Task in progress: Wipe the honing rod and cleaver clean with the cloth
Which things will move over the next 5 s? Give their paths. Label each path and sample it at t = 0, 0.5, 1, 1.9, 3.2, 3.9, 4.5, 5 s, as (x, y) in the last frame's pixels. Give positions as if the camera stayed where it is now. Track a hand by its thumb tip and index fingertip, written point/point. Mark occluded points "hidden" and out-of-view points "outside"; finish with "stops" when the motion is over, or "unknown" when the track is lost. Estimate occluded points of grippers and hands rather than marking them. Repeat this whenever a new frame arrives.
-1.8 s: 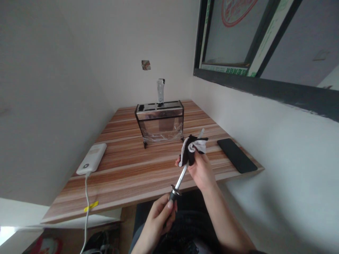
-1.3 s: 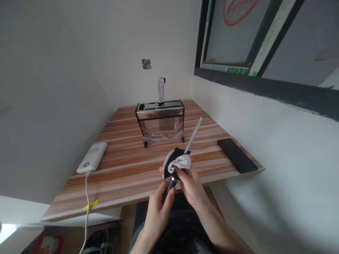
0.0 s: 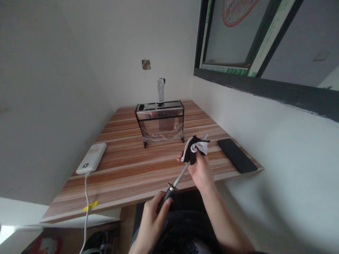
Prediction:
black-handled honing rod: (183, 173) (179, 164) (182, 172) (184, 178) (183, 175) (184, 179) (177, 165) (179, 173)
black and white cloth: (194, 149) (175, 165) (188, 153) (198, 147) (193, 149) (200, 146) (172, 168) (181, 159)
left hand: (171, 199)/(172, 204) (169, 188)/(174, 198) (174, 194)/(175, 203) (173, 199)/(175, 210) (173, 198)/(175, 205) (174, 203)/(176, 207) (170, 194)/(171, 201) (171, 196)/(172, 203)
right hand: (195, 148)/(191, 146) (175, 166)/(169, 171) (188, 154)/(184, 152) (200, 146)/(194, 147) (194, 150)/(191, 147) (201, 146)/(197, 145) (169, 173)/(165, 172) (181, 161)/(179, 158)

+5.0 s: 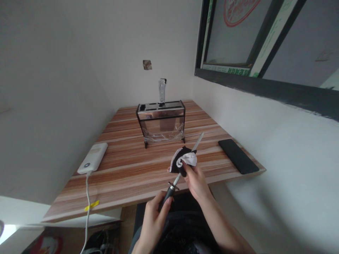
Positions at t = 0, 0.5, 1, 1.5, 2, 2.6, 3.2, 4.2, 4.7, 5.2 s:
black-handled honing rod: (180, 174) (184, 181) (183, 183) (180, 166) (184, 173) (188, 183) (180, 170) (188, 181) (187, 181) (183, 167)
black and white cloth: (182, 159) (205, 144) (205, 146) (175, 169) (188, 156) (213, 145) (182, 163) (207, 151) (208, 151) (178, 168)
left hand: (172, 197)/(173, 204) (170, 208)/(172, 218) (169, 207)/(171, 219) (169, 192)/(174, 203) (173, 197)/(177, 206) (173, 208)/(176, 218) (172, 195)/(174, 206) (175, 205)/(176, 208) (174, 205)/(175, 210) (172, 192)/(175, 193)
right hand: (182, 161)/(180, 158) (207, 143)/(204, 140) (206, 146)/(199, 146) (175, 171)/(170, 169) (189, 157)/(184, 155) (212, 143)/(206, 151) (183, 163)/(178, 164) (208, 151)/(205, 148) (210, 151)/(205, 149) (176, 173)/(168, 173)

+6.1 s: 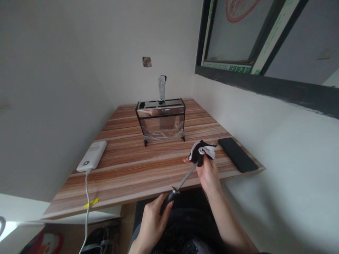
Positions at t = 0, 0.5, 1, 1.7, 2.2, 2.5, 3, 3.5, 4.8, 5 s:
black-handled honing rod: (186, 178) (188, 181) (183, 171) (184, 174) (190, 183) (184, 186) (174, 182) (165, 175) (155, 159) (153, 152)
black and white cloth: (201, 152) (213, 148) (183, 165) (188, 163) (217, 153) (215, 152) (208, 152) (179, 158) (185, 161) (185, 161)
left hand: (170, 202)/(173, 199) (169, 206)/(172, 202) (170, 196)/(172, 194) (170, 198)/(172, 196) (170, 207)/(173, 204) (165, 209)/(167, 208) (156, 207)/(158, 205) (151, 202)/(154, 201) (144, 194)/(146, 183) (134, 187)/(133, 174)
right hand: (203, 152)/(199, 149) (215, 148)/(208, 148) (184, 168)/(180, 164) (189, 164)/(185, 161) (218, 152)/(213, 150) (217, 152)/(210, 150) (208, 153)/(207, 149) (183, 167)/(183, 150) (203, 156)/(200, 152) (203, 153)/(199, 151)

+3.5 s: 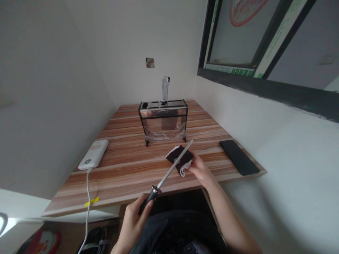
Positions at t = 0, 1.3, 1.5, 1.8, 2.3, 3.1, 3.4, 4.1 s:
black-handled honing rod: (166, 176) (156, 160) (155, 152) (135, 118) (133, 58) (144, 31) (148, 34) (158, 63)
black and white cloth: (181, 159) (186, 163) stops
left hand: (152, 202)/(154, 201) (145, 194)/(146, 183) (135, 187)/(135, 174) (112, 153)/(108, 148) (71, 77)/(67, 65) unknown
right hand: (184, 168)/(184, 151) (204, 158)/(201, 154) (204, 155)/(201, 153) (202, 144)/(200, 142) (187, 126)/(190, 118) (183, 124)/(184, 115) (184, 123)/(184, 116) (185, 121)/(184, 117)

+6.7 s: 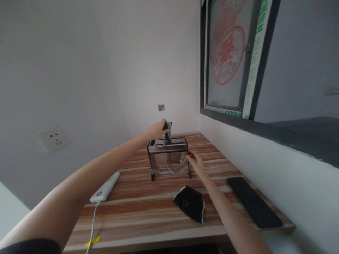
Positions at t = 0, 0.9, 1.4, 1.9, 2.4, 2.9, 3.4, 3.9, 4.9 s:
steel cleaver: (172, 146) (172, 146) (172, 146) (172, 146) (173, 145) (173, 138) (174, 119) (165, 100) (185, 183)
left hand: (168, 131)/(167, 126) (170, 132)/(165, 124) (173, 117)/(169, 108) (171, 134)/(168, 130) (172, 133)/(171, 128) (172, 126)/(171, 124) (170, 104)/(167, 105) (156, 76)/(150, 75) (154, 200)/(151, 197)
right hand: (187, 156)/(186, 152) (187, 156)/(187, 152) (187, 156)/(186, 152) (187, 156)/(186, 152) (187, 156)/(186, 152) (187, 156)/(186, 152) (188, 156)/(186, 152) (194, 152)/(192, 149) (161, 202)/(153, 191)

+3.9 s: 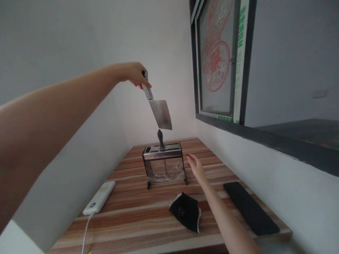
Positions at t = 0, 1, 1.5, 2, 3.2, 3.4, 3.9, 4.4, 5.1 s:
black and white cloth: (186, 211) (186, 211) (186, 211) (186, 211) (186, 207) (185, 202) (197, 191) (164, 211) (157, 214)
steel cleaver: (158, 109) (178, 190) (187, 201) (176, 209) (161, 222) (161, 220) (168, 223) (170, 222) (172, 209)
left hand: (149, 86)/(144, 86) (146, 210)/(143, 206) (155, 249)/(151, 233) (151, 245)/(160, 244) outside outside outside outside (155, 251)/(155, 253)
right hand: (188, 158)/(187, 155) (153, 211)/(146, 200) (157, 221)/(150, 216) outside/(143, 235) (190, 218)/(180, 201) (191, 211)/(183, 197) (205, 195)/(205, 186) (166, 241)/(157, 221) outside/(149, 221)

